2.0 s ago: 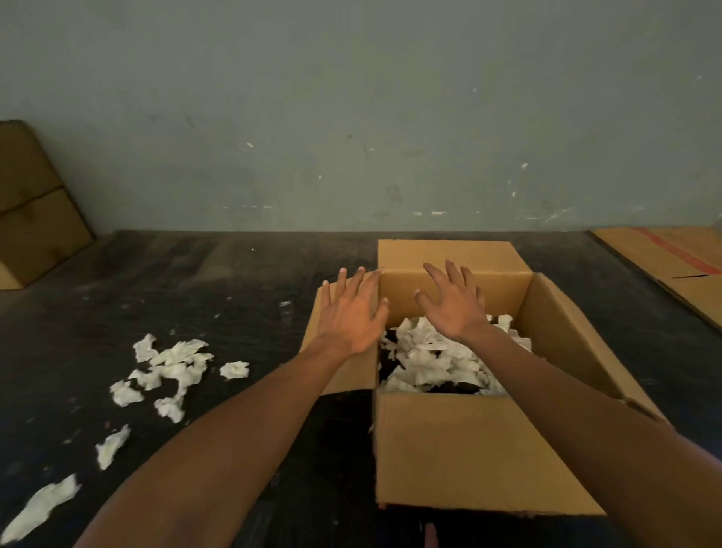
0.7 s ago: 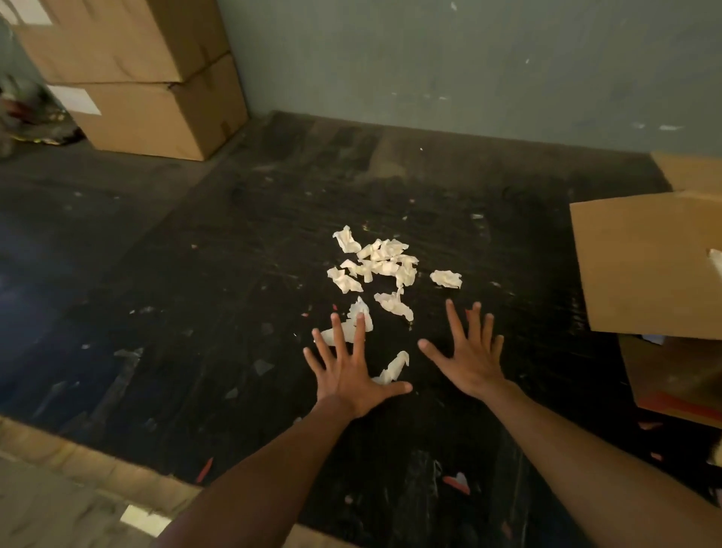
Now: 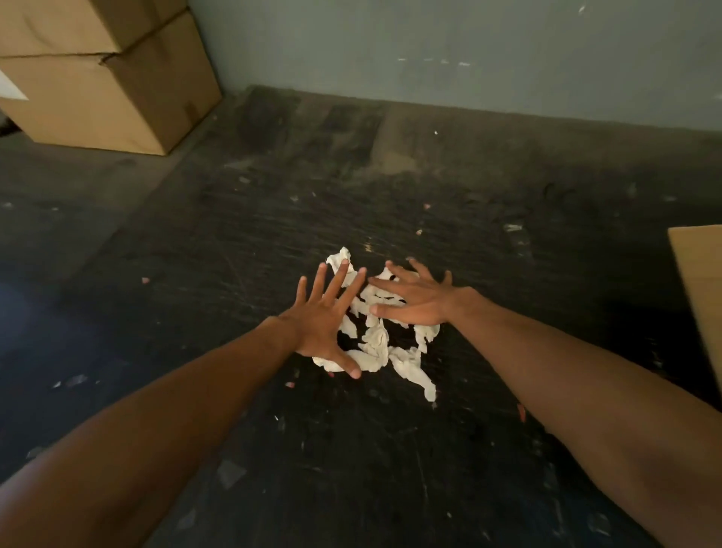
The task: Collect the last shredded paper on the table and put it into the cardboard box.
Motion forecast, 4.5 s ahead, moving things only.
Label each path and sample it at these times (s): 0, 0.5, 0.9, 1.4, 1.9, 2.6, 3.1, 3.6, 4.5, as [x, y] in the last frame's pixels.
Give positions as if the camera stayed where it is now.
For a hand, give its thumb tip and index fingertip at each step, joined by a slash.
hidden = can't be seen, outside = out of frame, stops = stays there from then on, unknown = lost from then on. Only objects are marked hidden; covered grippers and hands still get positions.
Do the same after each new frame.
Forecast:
handful of white shredded paper: [342, 316] [348, 335] [345, 348] [363, 343] [411, 360] [408, 352] [494, 369] outside outside
handful of white shredded paper: [400, 316] [413, 352] [399, 389] [467, 343] [457, 372] [478, 379] [698, 452] hidden outside
left hand: [359, 376]/[363, 269] [362, 361]/[370, 297] [356, 358]/[353, 344] [366, 350]/[367, 334] [447, 391]/[429, 320] [413, 356]/[409, 332] [506, 376]/[499, 348] outside outside
right hand: [371, 310]/[370, 279] [377, 396]/[392, 323] [391, 390]/[395, 377] [471, 339]/[476, 322] [462, 368]/[472, 356] [485, 388]/[490, 371] outside unknown

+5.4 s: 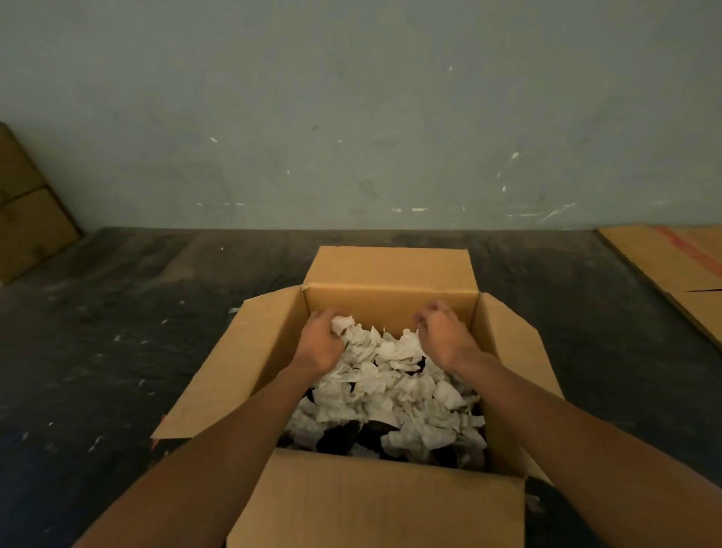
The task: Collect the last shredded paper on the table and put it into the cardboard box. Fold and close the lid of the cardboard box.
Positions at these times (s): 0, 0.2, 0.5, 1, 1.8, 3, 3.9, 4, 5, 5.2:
handful of white shredded paper: [343, 329] [354, 341] hidden hidden hidden hidden hidden hidden hidden hidden
cardboard box with red print: [384, 401] [384, 401] [384, 401] [384, 401] [384, 401] [384, 401] [384, 401] [384, 401] [378, 404] [365, 424]
left hand: [332, 341]/[346, 319] [334, 321]/[342, 316] [340, 307]/[351, 305] [343, 313]/[349, 304] [379, 390]/[375, 358] [373, 437]/[371, 387] [337, 418]/[338, 413] [345, 414]/[332, 400] [266, 381]/[257, 349] [249, 383]/[254, 353]
right hand: [422, 327]/[415, 322] [407, 313]/[419, 329] [416, 302]/[419, 334] [408, 319]/[419, 327] [406, 374]/[413, 351] [403, 444]/[407, 400] [397, 438]/[405, 407] [405, 407]/[410, 390] [594, 434]/[628, 406] [511, 405]/[522, 338]

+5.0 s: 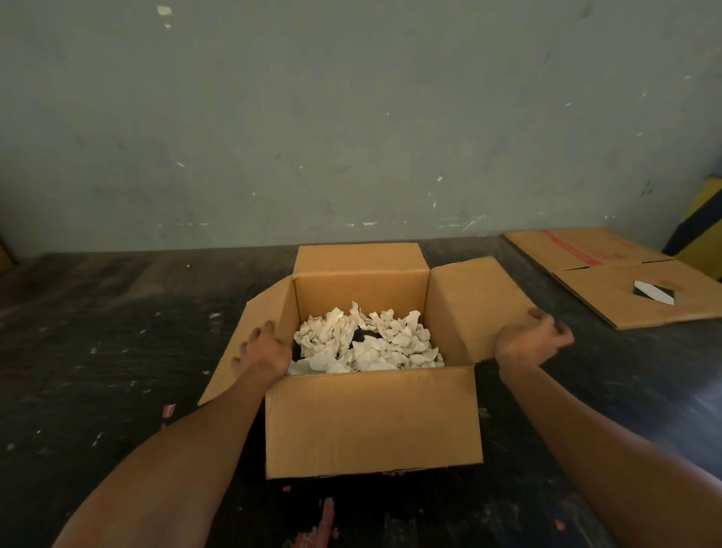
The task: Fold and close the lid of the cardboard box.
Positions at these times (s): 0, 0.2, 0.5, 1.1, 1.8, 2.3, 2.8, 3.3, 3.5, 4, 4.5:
left hand: [282, 340]/[268, 320] [271, 340]/[269, 321] [247, 351]/[203, 340] [215, 321]/[177, 312] [314, 373]/[324, 364] [283, 347]/[307, 365] [253, 327]/[267, 335] [295, 321]/[270, 333] [295, 328]/[273, 336] [296, 327]/[274, 323] [296, 326]/[263, 312]
right hand: [510, 329]/[525, 310] [462, 309]/[464, 263] [379, 344]/[377, 305] [362, 362]/[367, 359] [474, 398]/[437, 360] [475, 410]/[457, 359] [456, 325]/[469, 295] [433, 303]/[438, 304] [418, 278]/[422, 272] [408, 257]/[427, 249] [424, 268]/[428, 249]

